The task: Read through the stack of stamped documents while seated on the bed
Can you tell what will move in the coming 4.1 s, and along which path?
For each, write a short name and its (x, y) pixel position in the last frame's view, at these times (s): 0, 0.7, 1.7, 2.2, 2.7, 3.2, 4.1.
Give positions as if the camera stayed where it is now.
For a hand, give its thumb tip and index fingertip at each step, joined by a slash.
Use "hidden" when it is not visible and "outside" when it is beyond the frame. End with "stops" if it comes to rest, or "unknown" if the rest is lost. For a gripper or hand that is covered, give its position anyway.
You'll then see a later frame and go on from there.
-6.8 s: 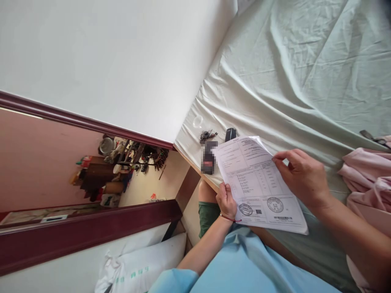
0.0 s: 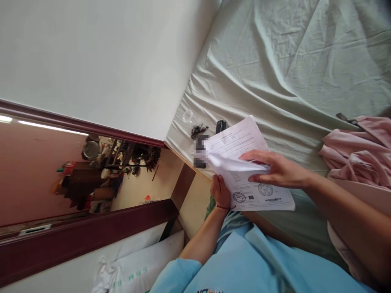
right hand: (250, 181)/(239, 164) (265, 145)/(263, 143) (265, 147)/(266, 149) (266, 143)/(266, 149) (265, 148)/(267, 149) (261, 148)/(266, 151) (265, 148)/(271, 153)

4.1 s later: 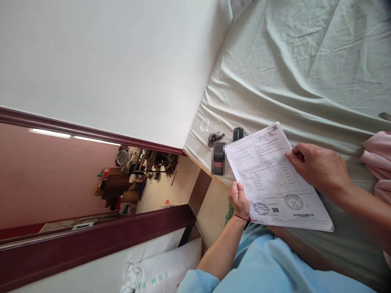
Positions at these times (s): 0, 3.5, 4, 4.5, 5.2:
stack of stamped documents: (271, 176) (267, 189) (267, 189) (267, 177) (269, 177)
right hand: (289, 154)/(296, 159) (291, 226)/(277, 225) (284, 211)/(255, 183) unknown

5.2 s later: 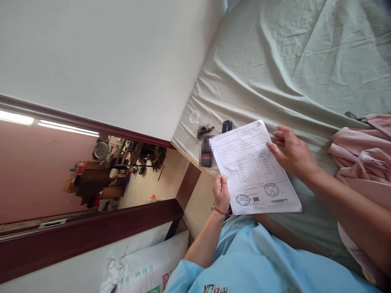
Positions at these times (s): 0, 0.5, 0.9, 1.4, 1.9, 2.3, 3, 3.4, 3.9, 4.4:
stack of stamped documents: (254, 168) (256, 170) (260, 173) (263, 182) (263, 181) (262, 179) (260, 176) (263, 177) stops
left hand: (224, 176)/(227, 183) (225, 179)/(227, 182) (226, 178)/(230, 182) (225, 161)/(227, 161) (226, 155)/(227, 156) (230, 150)/(230, 153) (230, 147)/(228, 150) (223, 145)/(225, 136) (222, 142)/(225, 137) (226, 145)/(228, 139)

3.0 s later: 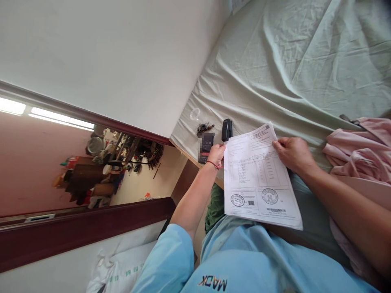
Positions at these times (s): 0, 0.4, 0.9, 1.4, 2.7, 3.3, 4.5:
stack of stamped documents: (258, 174) (261, 174) (260, 175) (261, 175) (254, 161) (254, 158) (252, 158)
left hand: (229, 145)/(227, 148) (223, 143)/(224, 134) (222, 140)/(225, 135) (225, 142)/(227, 137) (228, 171)/(229, 179) (226, 168)/(227, 179) (227, 167)/(228, 174)
right hand: (273, 142)/(272, 152) (273, 143)/(272, 152) (274, 143)/(274, 153) (274, 143)/(275, 153) (274, 135)/(271, 142) (275, 137)/(277, 141) (272, 143)/(273, 144)

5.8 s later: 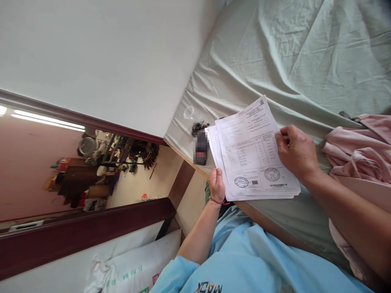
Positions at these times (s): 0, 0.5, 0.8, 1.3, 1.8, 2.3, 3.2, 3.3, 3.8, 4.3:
stack of stamped documents: (247, 161) (239, 168) (237, 171) (235, 170) (242, 171) (248, 172) stops
stamped document sheet: (255, 150) (261, 135) (264, 131) (270, 128) (256, 146) (255, 147) (254, 144) (253, 145) (253, 143) (256, 148)
left hand: (219, 168)/(223, 175) (218, 167)/(221, 174) (217, 167)/(221, 173) (217, 167)/(221, 175) (219, 168)/(223, 173) (222, 170)/(224, 175) (219, 167)/(223, 165) (218, 167)/(220, 165) (217, 167)/(220, 165) (222, 168)/(221, 168)
right hand: (278, 135)/(276, 138) (290, 132)/(290, 129) (288, 132)/(292, 125) (288, 133)/(294, 128) (275, 142)/(278, 139) (273, 141)/(278, 140) (272, 139)/(273, 139) (271, 139)/(272, 140) (269, 138)/(268, 134) (272, 138)/(280, 142)

